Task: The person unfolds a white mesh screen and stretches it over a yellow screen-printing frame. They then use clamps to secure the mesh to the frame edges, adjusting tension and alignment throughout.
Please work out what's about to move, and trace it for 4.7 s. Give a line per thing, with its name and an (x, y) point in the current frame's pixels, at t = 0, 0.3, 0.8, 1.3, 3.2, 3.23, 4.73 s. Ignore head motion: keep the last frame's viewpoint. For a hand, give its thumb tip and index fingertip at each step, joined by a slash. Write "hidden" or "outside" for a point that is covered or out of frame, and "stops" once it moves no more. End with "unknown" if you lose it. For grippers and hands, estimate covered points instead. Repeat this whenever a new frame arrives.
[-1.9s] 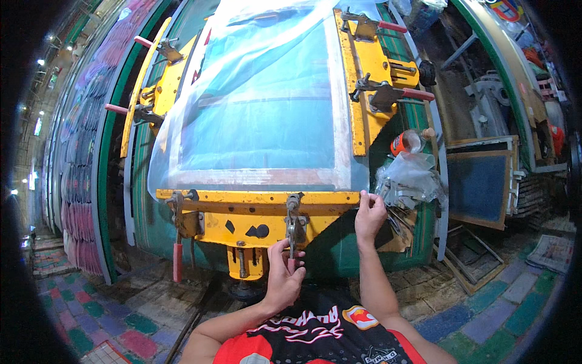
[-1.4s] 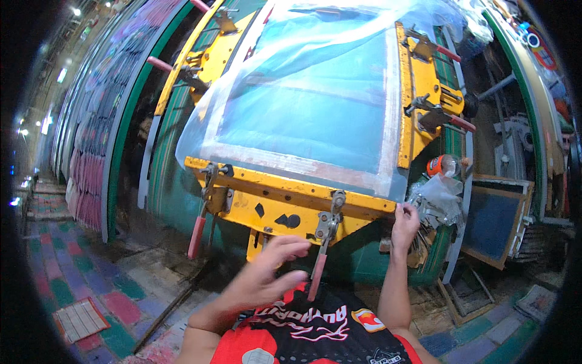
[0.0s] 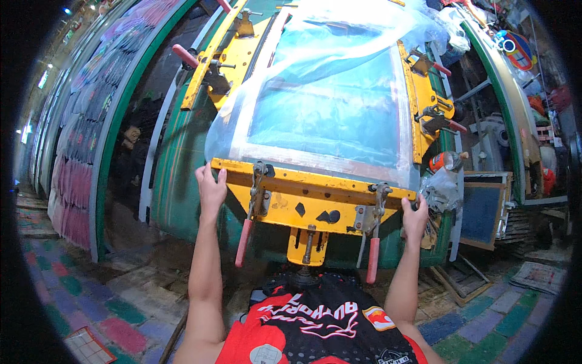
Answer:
red-handled toggle clamp: (244, 242) (247, 227) (247, 232) (249, 229) (250, 239) stops
red-handled toggle clamp: (373, 259) (374, 247) (373, 247) (370, 243) hidden hidden (370, 254)
angular black rubber shim: (300, 209) (300, 209) (300, 209) (300, 209) hidden hidden (137, 236)
rounded black rubber shim: (333, 217) (333, 217) (333, 217) (333, 217) (350, 236) (348, 237) (161, 217)
left hand: (222, 167)/(208, 160) (254, 233)/(241, 210) (260, 251)/(254, 227) (256, 248)/(257, 229) (345, 223)/(341, 220) (345, 221)/(340, 219) (148, 242)/(147, 221)
right hand: (406, 198)/(420, 194) (367, 246)/(382, 232) (354, 254)/(361, 245) (350, 249)/(359, 245) (356, 236)/(354, 229) (354, 237)/(352, 231) (163, 210)/(159, 209)

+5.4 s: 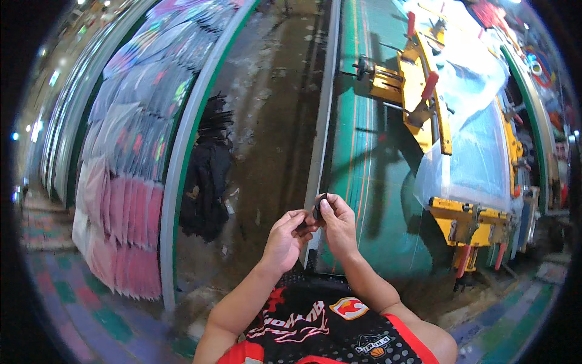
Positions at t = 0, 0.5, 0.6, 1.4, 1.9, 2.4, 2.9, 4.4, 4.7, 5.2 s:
white mesh fabric: (473, 127) (473, 127) (473, 127) (473, 127) (473, 127) (473, 127) (473, 127) (460, 71) (459, 83) (457, 95)
long yellow clamp bar: (435, 86) (435, 86) (435, 86) (435, 86) (435, 86) (435, 86) (435, 86) (417, 67) stops
angular black rubber shim: (301, 226) (322, 169) (305, 156) (356, 71) (410, 73) (418, 76) stops
rounded black rubber shim: (319, 207) (331, 175) (316, 161) (362, 95) (401, 92) hidden hidden hidden hidden (413, 63)
left hand: (298, 214)/(306, 212) (313, 173)/(315, 172) (300, 161)/(301, 160) (353, 75)/(351, 77) (404, 79)/(405, 81) (380, 59)/(380, 64) (421, 52)/(425, 58) (409, 15)/(415, 15) (413, 30)/(415, 32) (400, 34)/(401, 33)
right hand: (326, 200)/(319, 199) (338, 170)/(335, 168) (320, 159)/(319, 158) (373, 95)/(369, 92) (409, 93)/(409, 94) (411, 93)/(411, 92) (403, 57)/(398, 58) (420, 62)/(420, 66) stops

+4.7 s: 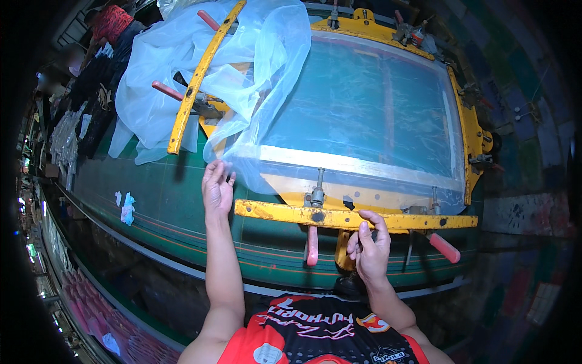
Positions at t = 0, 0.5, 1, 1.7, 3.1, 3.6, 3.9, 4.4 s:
white mesh fabric: (314, 102) (316, 102) (318, 108) (318, 105) (328, 98) stops
long yellow clamp bar: (362, 221) (362, 222) (356, 225) (366, 167) (359, 181) (359, 180) (358, 178) (355, 177)
rounded black rubber shim: hidden (369, 236) (367, 208) (363, 175) hidden hidden hidden hidden
left hand: (219, 165)/(218, 159) (215, 177)/(212, 174) (212, 177)/(207, 173) (212, 179)/(205, 174) (376, 232)/(385, 220) (382, 186)/(392, 178) (381, 184)/(389, 179) (384, 182)/(393, 174)
right hand: (365, 223)/(358, 215) (360, 223)/(356, 213) (366, 226)/(365, 215) (351, 162)/(347, 159) (342, 180)/(340, 175) (336, 176)/(335, 170) (338, 181)/(336, 175) (350, 214)/(357, 199)

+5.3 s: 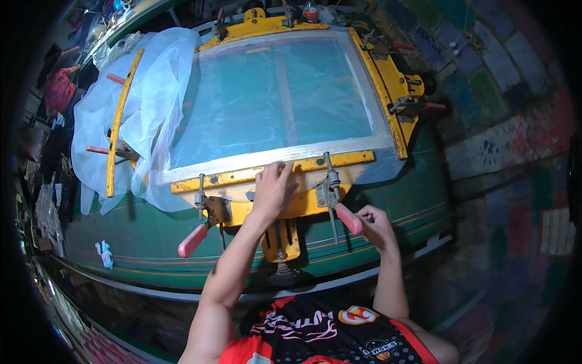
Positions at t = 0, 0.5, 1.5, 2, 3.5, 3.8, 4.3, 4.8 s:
left hand: (291, 182)/(291, 167) (259, 296)/(267, 279) (292, 184)/(303, 191) (308, 176)/(313, 180) (298, 185)/(302, 188) (310, 179)/(311, 178) (311, 182)/(305, 179) (269, 182)/(275, 184)
right hand: (353, 214)/(356, 220) (349, 211)/(355, 222) (345, 188)/(343, 174) (343, 180)/(342, 176) (342, 181)/(340, 178) (341, 180)/(340, 179) (337, 181)/(337, 180) (341, 182)/(341, 182)

